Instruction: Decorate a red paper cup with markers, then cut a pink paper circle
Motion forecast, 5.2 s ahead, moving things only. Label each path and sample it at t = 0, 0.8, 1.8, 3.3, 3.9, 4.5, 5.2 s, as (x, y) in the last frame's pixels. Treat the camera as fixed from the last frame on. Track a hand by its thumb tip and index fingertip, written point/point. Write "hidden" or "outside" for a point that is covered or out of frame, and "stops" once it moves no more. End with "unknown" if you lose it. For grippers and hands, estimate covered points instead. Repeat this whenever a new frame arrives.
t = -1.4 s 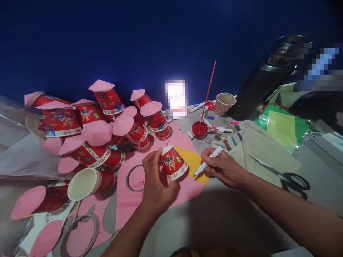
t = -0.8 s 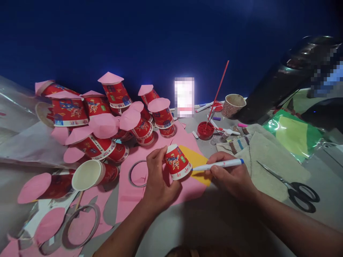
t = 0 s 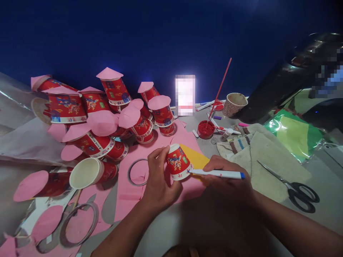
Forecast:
white marker with blue end: (217, 173) (218, 171) (220, 172) (222, 176) (221, 177) (223, 177) (230, 172)
right hand: (204, 176)/(203, 174) (205, 170)/(204, 171) (206, 171)/(206, 174) (207, 173)/(207, 178) (206, 175)/(206, 180) (208, 176)/(208, 181) (215, 170)/(214, 173)

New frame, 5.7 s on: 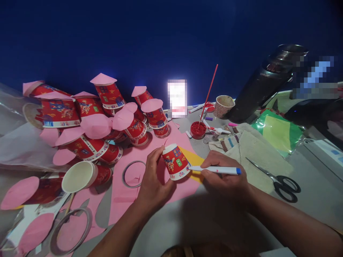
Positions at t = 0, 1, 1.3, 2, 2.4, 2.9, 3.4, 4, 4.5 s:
white marker with blue end: (215, 169) (219, 167) (218, 169) (218, 167) (218, 169) (219, 169) (219, 166) (217, 167) (222, 168)
right hand: (203, 168)/(201, 172) (206, 166)/(205, 171) (205, 168)/(205, 173) (205, 166)/(205, 171) (204, 168)/(204, 173) (204, 167)/(204, 173) (206, 167)/(206, 171) (204, 167)/(205, 171) (208, 167)/(208, 172)

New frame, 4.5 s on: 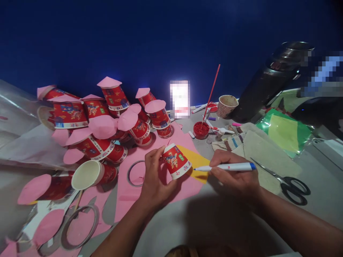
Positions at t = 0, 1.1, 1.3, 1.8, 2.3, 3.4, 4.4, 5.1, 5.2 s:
white marker with blue end: (225, 167) (212, 182) (213, 183) (212, 182) (214, 181) (212, 187) (211, 187) (214, 183) (214, 183)
left hand: (176, 171)/(166, 147) (182, 174)/(170, 150) (182, 175)/(169, 150) (182, 175)/(170, 151) (183, 175)/(171, 151) (180, 176)/(173, 153) stops
right hand: (210, 167)/(211, 171) (199, 181)/(198, 187) (200, 181)/(200, 189) (200, 180)/(198, 185) (200, 178)/(200, 183) (198, 186)/(196, 191) (198, 188)/(197, 192) (199, 181)/(200, 186) (198, 182)/(199, 186)

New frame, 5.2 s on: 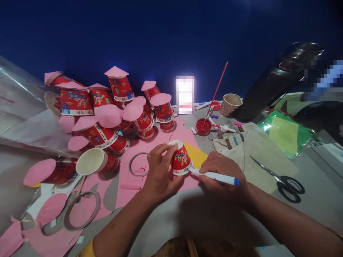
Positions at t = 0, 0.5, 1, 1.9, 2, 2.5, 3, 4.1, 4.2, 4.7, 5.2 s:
red printed paper cup: (181, 158) (181, 158) (181, 158) (181, 159) (183, 160) (192, 164) (180, 158) (181, 159) stops
white marker with blue end: (215, 176) (213, 177) (215, 175) (214, 165) (207, 158) (207, 152) (223, 170) (218, 173) stops
left hand: (180, 168)/(178, 146) (181, 168)/(177, 146) (180, 168)/(179, 146) (183, 168)/(175, 144) (186, 170)/(176, 145) (186, 186)/(182, 145) (174, 170)/(172, 143) (179, 171)/(176, 145) (179, 171)/(176, 145) (177, 172)/(178, 146) (177, 174)/(179, 147)
right hand: (199, 174)/(200, 178) (199, 176)/(200, 180) (199, 173)/(201, 177) (201, 168)/(198, 158) (193, 180)/(195, 152) (196, 188)/(196, 144) (210, 171)/(205, 170) (205, 175)/(204, 177) stops

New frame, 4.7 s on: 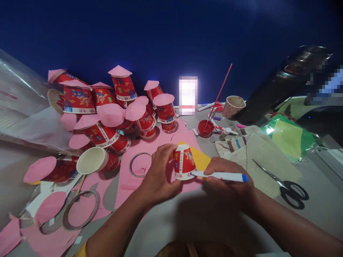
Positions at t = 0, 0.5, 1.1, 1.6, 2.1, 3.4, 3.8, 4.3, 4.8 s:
white marker with blue end: (220, 176) (221, 176) (219, 178) (217, 180) (217, 178) (226, 171) (223, 177) (217, 185) (215, 186)
left hand: (179, 174)/(180, 147) (178, 176)/(181, 148) (179, 178)/(181, 149) (178, 178)/(182, 149) (178, 179)/(181, 149) (177, 175)/(180, 147) (186, 176)/(180, 145) (189, 181)/(181, 147) (187, 180)/(182, 148)
right hand: (205, 177)/(204, 179) (205, 178)/(205, 178) (204, 179)/(203, 182) (202, 183)/(202, 185) (204, 179)/(204, 184) (210, 169)/(208, 172) (207, 175)/(207, 176) (203, 184)/(201, 187) (201, 186)/(201, 189)

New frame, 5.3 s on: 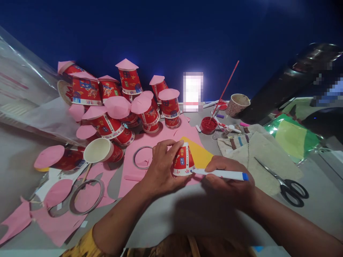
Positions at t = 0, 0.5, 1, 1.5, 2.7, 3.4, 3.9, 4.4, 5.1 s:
red printed paper cup: (183, 159) (183, 159) (184, 160) (184, 160) (183, 162) (184, 162) (184, 160) (191, 163) (177, 152)
white marker with blue end: (220, 173) (216, 174) (219, 174) (216, 175) (215, 179) (214, 179) (226, 164) (210, 153) (222, 167)
left hand: (189, 174)/(184, 142) (188, 173)/(185, 142) (190, 174)/(186, 143) (189, 173)/(187, 144) (189, 174)/(187, 144) (189, 175)/(187, 144) (190, 174)/(186, 141) (191, 187)/(188, 141) (176, 167)/(174, 136)
right hand: (206, 174)/(205, 175) (205, 175)/(204, 177) (204, 174)/(204, 176) (202, 175)/(202, 177) (200, 180)/(200, 182) (201, 177)/(202, 181) (212, 162)/(205, 155) (198, 184)/(198, 146) (210, 168)/(205, 166)

